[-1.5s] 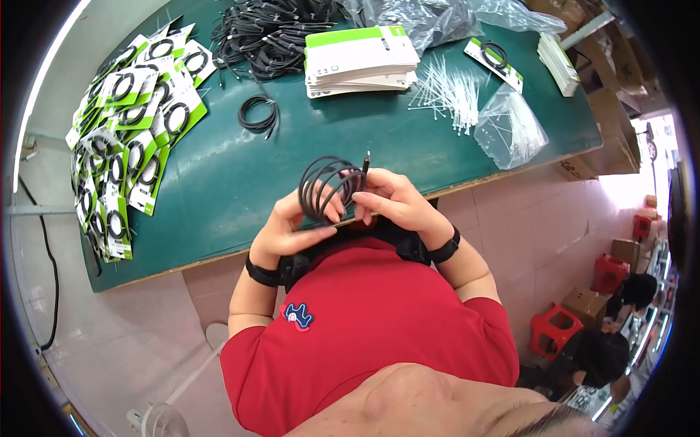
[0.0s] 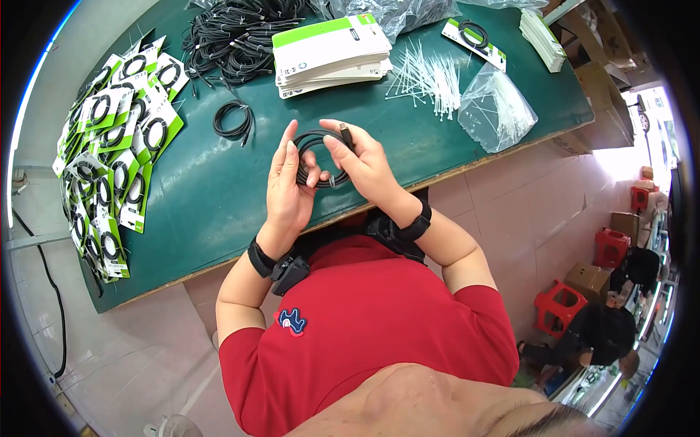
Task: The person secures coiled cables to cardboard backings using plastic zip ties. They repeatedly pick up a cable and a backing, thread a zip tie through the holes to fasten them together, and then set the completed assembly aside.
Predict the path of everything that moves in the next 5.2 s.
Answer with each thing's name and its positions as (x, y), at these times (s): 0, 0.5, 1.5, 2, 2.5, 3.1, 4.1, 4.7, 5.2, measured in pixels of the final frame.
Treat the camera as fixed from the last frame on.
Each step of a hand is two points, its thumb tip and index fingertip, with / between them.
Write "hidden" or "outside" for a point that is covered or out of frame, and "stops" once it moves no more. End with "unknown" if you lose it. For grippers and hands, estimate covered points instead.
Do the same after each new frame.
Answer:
coiled black cable: (323, 158) (332, 171) (330, 149) (335, 161) (334, 165) (335, 180) (335, 167) (328, 166) (325, 165)
left hand: (285, 147)/(297, 124) (299, 150)/(322, 138) (298, 131)/(309, 105) (305, 138)/(324, 129) (308, 143)/(329, 133) (320, 158)/(343, 152) (308, 147)/(329, 134) (301, 150)/(319, 133) (276, 151)/(308, 127)
right hand: (331, 138)/(323, 129) (343, 141)/(325, 131) (359, 119)/(336, 107) (335, 144)/(325, 128) (338, 135)/(321, 133) (335, 146)/(323, 158) (350, 119)/(358, 159) (343, 124)/(351, 162) (347, 127)/(349, 168)

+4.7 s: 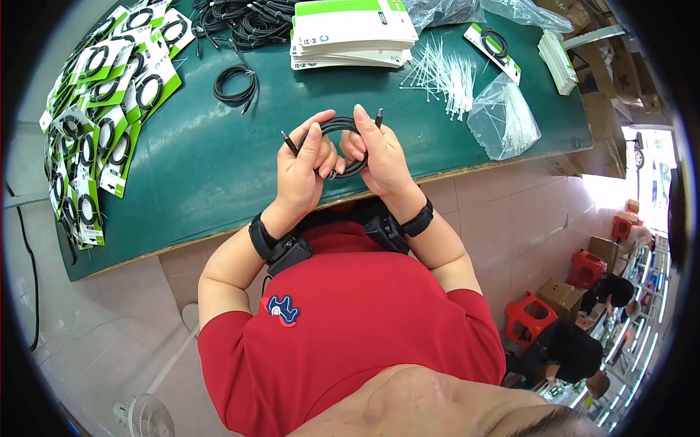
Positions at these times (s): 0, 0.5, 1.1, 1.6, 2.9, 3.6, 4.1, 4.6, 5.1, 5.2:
coiled black cable: (339, 146) (337, 145) (337, 150) (337, 155) (328, 141) (341, 166) (336, 152) (330, 151) stops
left hand: (314, 125)/(333, 111) (287, 122)/(324, 102) (285, 125)/(331, 117) (310, 136)/(333, 119) (295, 122)/(318, 111) (310, 137)/(342, 134) (301, 134)/(330, 117) (296, 127)/(319, 118) (305, 116)/(324, 117) (315, 117)/(333, 119)
right hand: (362, 105)/(363, 146) (366, 109)/(360, 152) (369, 112)/(363, 155) (360, 120)/(350, 159) (375, 113)/(345, 131) (352, 145)/(352, 164) (353, 126)/(348, 153) (366, 112)/(332, 143) (355, 176)/(341, 160) (362, 180)/(349, 168)

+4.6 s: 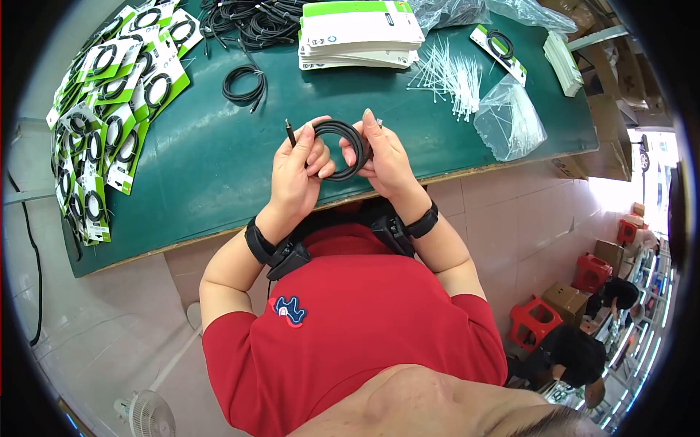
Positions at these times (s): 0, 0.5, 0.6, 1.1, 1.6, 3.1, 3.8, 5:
coiled black cable: (338, 150) (334, 149) (338, 151) (379, 150) (461, 126) (351, 163) (352, 163) hidden
green and white cardboard backing: (361, 24) (361, 24) (361, 24) (361, 24) (364, 23) (352, 174) (359, 174) (360, 129)
white plastic zip tie: hidden hidden hidden hidden hidden hidden (437, 98) (388, 108)
left hand: (304, 125)/(327, 118) (314, 115)/(332, 116) (324, 116)/(341, 118) (391, 119)/(399, 124) (348, 41)/(364, 23) (339, 199)/(352, 188) (343, 197)/(354, 187) (351, 119)/(353, 109)
right hand: (374, 111)/(340, 142) (363, 174)/(349, 159) (370, 179)/(357, 167) (399, 185)/(390, 177) (453, 152)/(461, 139) (365, 189)/(362, 182) (446, 101)/(441, 97) (407, 108)/(418, 100)

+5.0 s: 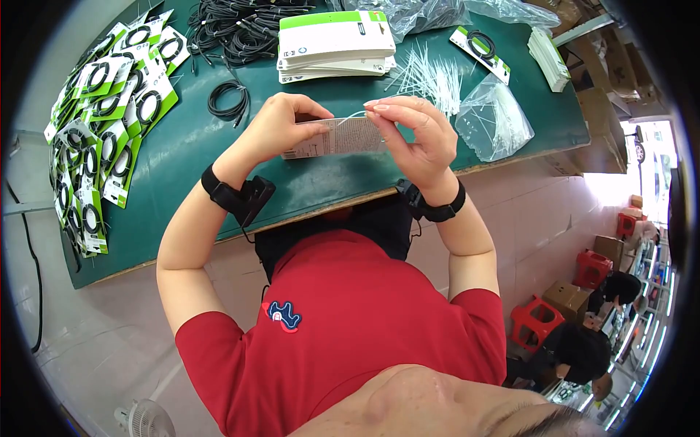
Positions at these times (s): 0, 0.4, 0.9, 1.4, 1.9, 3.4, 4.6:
green and white cardboard backing: (339, 138) (335, 137) (328, 140) (324, 143) (325, 142) (338, 182) (340, 185)
white plastic zip tie: (352, 116) (340, 121) (329, 124) hidden hidden (343, 171) (335, 189)
left hand: (325, 129)/(328, 119) (325, 128)/(327, 119) (325, 128)/(328, 119) (327, 130)/(327, 120) (328, 130)/(327, 118) (322, 204)/(327, 194) (323, 201)/(326, 194)
right hand: (373, 114)/(380, 105) (358, 120)/(363, 114) (340, 128)/(340, 122) (341, 135)/(332, 129) (349, 134)/(335, 128) (346, 166)/(350, 168) (349, 186)/(341, 178)

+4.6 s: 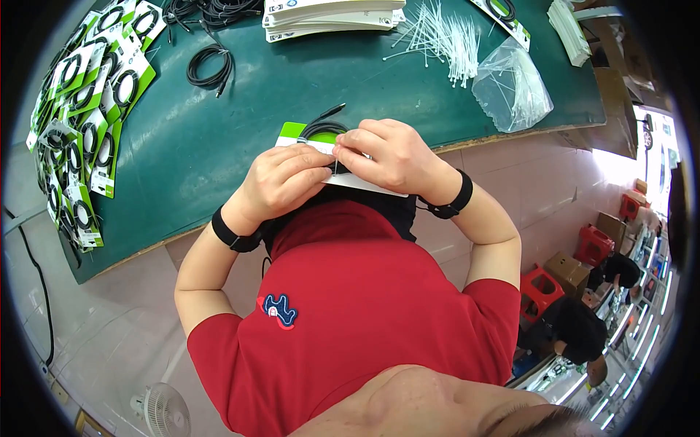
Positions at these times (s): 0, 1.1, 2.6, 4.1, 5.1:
coiled black cable: (325, 142) (319, 134) hidden (319, 121) (326, 148)
green and white cardboard backing: (341, 162) (339, 164) (360, 220) (341, 128) (354, 166)
white plastic zip tie: (336, 164) (332, 159) hidden (328, 146) (332, 187)
left hand: (321, 177)/(325, 171) (316, 166)/(318, 158) (341, 209)/(330, 198) (314, 139)/(308, 135) (314, 179)/(310, 175)
right hand: (352, 160)/(343, 151) (350, 150)/(342, 144) (357, 207)/(348, 190) (335, 168)/(327, 164) (347, 213)/(343, 210)

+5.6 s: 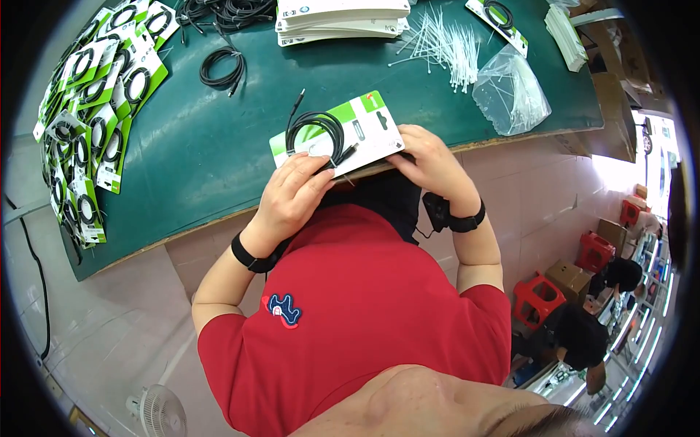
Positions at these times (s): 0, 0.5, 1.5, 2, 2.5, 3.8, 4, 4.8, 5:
coiled black cable: (315, 140) (320, 150) (315, 152) (318, 153) stops
green and white cardboard backing: (337, 138) (330, 150) (324, 154) (324, 154) (324, 155) (332, 163) stops
white plastic zip tie: (345, 178) (338, 197) (337, 196) (338, 194) (341, 194) (333, 179) (332, 179) (332, 181) (332, 196)
left hand: (325, 184)/(328, 172) (319, 182)/(319, 172) (301, 148)/(297, 131) (302, 152)/(298, 137) (303, 149)/(301, 136) (304, 152)/(303, 143) (305, 152)/(302, 142) (309, 142)/(307, 130) (308, 143)/(309, 129)
right hand: (388, 156)/(382, 144) (344, 179)/(340, 169) (328, 139)/(328, 126) (330, 138)/(327, 126) (329, 138)/(325, 129) (336, 130)/(325, 126) (332, 131)/(326, 124) (344, 130)/(343, 122) (342, 132)/(342, 121)

